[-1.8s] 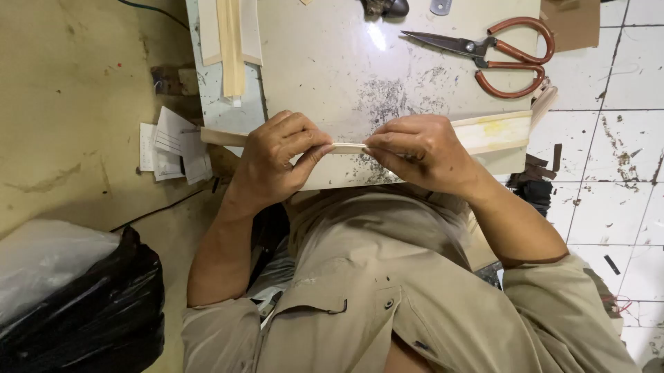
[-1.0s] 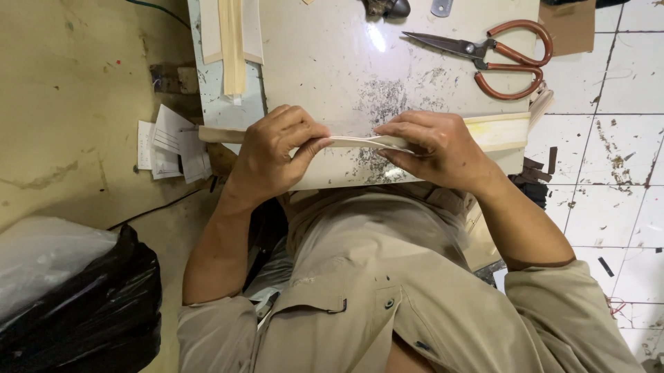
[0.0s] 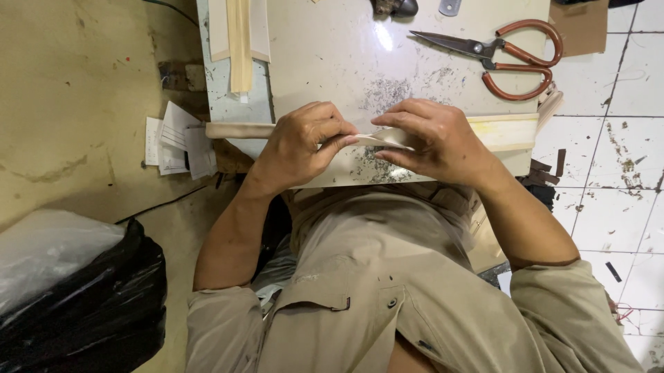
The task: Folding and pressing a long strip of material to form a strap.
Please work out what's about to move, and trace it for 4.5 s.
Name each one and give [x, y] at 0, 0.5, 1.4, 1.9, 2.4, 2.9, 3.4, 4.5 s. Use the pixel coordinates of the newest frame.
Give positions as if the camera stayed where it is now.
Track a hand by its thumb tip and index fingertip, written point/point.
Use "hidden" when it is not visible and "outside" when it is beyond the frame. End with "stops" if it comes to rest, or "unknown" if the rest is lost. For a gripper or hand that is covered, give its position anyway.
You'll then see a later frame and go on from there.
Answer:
long beige strap strip: [367, 139] [360, 137] [355, 141] [354, 138] [352, 142] [363, 142] stops
left hand: [355, 135]/[355, 135] [352, 137]/[354, 132] [347, 143]/[344, 137] [346, 142]/[346, 137] [344, 140]/[347, 139] [341, 141]/[342, 139] stops
right hand: [378, 151]/[376, 124] [368, 142]/[371, 135] [376, 151]/[344, 108] [362, 146]/[353, 135] [363, 147]/[355, 143] [382, 149]/[380, 134] [388, 142]/[384, 136] [388, 143]/[382, 142]

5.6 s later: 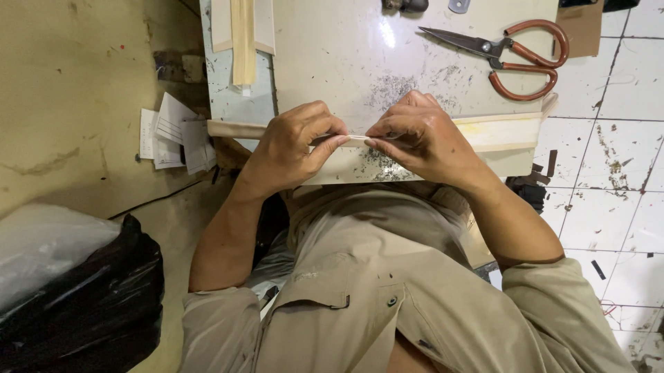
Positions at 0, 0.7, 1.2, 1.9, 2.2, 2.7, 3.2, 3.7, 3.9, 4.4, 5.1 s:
long beige strap strip: [357, 140] [352, 141] [359, 134] [364, 131] [360, 131] [362, 131] [369, 130] stops
left hand: [343, 137]/[342, 136] [344, 142]/[343, 141] [320, 133]/[317, 132] [346, 132]/[347, 129] [343, 132]/[349, 132] [349, 131]/[352, 130] [347, 130]/[351, 130] [357, 132]/[359, 130] stops
right hand: [369, 144]/[366, 141] [358, 144]/[358, 143] [380, 144]/[377, 127] [379, 141]/[378, 120] [374, 135]/[374, 130] [375, 135]/[370, 129] [390, 136]/[387, 119] [391, 133]/[390, 126] [392, 133]/[390, 129] [392, 132]/[390, 130] [386, 134]/[386, 130]

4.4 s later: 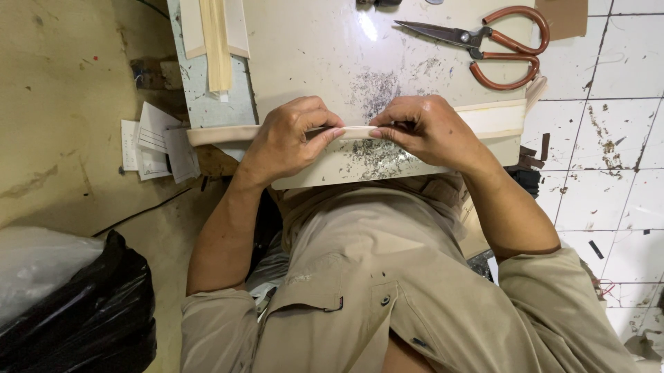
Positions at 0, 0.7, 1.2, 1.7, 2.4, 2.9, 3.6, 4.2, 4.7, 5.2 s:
long beige strap strip: [358, 132] [354, 132] [348, 131] [343, 133] [347, 129] [358, 129] stops
left hand: [338, 131]/[341, 131] [338, 134]/[339, 133] [335, 134]/[335, 131] [335, 137]/[335, 135] [313, 129]/[314, 129] [339, 132]/[339, 129] [331, 135]/[332, 135] [329, 135]/[331, 136] [330, 136]/[331, 135] [336, 135]/[338, 133]
right hand: [373, 131]/[371, 129] [367, 134]/[367, 130] [356, 135]/[360, 130] [349, 136]/[350, 134] [371, 136]/[367, 118] [375, 140]/[375, 124] [382, 139]/[379, 121] [385, 138]/[388, 134] [384, 138]/[384, 133] [384, 141]/[383, 126]

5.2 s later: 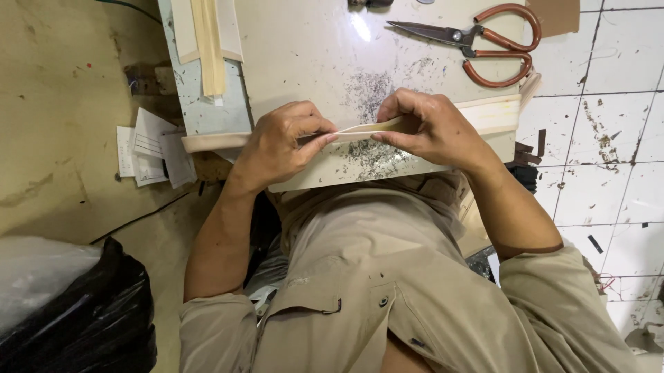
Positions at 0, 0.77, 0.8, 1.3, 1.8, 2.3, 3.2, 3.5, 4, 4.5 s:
long beige strap strip: [356, 133] [354, 135] [353, 136] [353, 135] [354, 135] [348, 138] [339, 138] [336, 140] [340, 139] [345, 135]
left hand: [331, 137]/[334, 135] [331, 139]/[333, 138] [331, 139]/[332, 137] [331, 138]/[332, 137] [329, 138]/[331, 137] [329, 139]/[329, 139] [325, 140]/[327, 140] [327, 142]/[327, 140] [330, 142]/[329, 140] [318, 141]/[315, 133]
right hand: [379, 141]/[378, 126] [374, 136]/[369, 130] [374, 135]/[369, 130] [375, 134]/[371, 132] [376, 133]/[372, 134] [366, 135]/[363, 135] [352, 138]/[349, 137] [345, 140]/[343, 138] [344, 140]/[342, 140] [369, 140]/[365, 129]

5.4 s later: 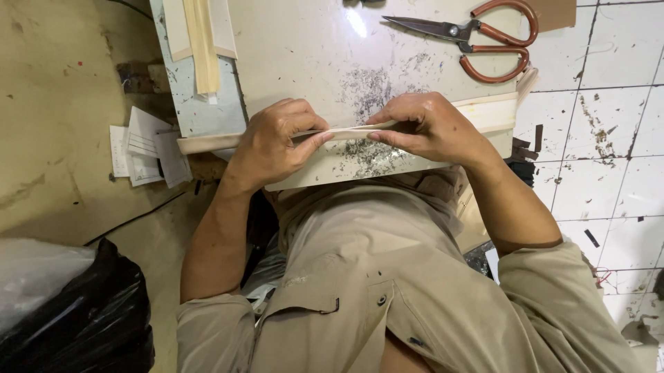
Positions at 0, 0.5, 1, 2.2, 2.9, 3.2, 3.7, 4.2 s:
long beige strap strip: [352, 133] [353, 131] [353, 133] [347, 136] [339, 137] [337, 138] [339, 136] [349, 129]
right hand: [374, 137]/[367, 127] [375, 137]/[367, 129] [378, 136]/[369, 132] [372, 136]/[364, 133] [358, 137]/[352, 135] [352, 139]/[346, 137] [346, 141]/[341, 136] [368, 134]/[365, 124]

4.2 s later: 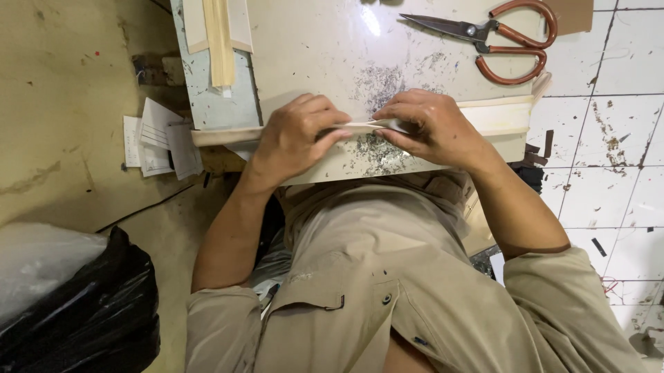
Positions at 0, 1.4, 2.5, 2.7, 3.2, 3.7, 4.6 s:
right hand: [381, 132]/[378, 122] [390, 136]/[385, 122] [393, 131]/[385, 125] [393, 131]/[385, 125] [393, 130]/[384, 126] [394, 132]/[386, 129] [376, 135]/[370, 133]

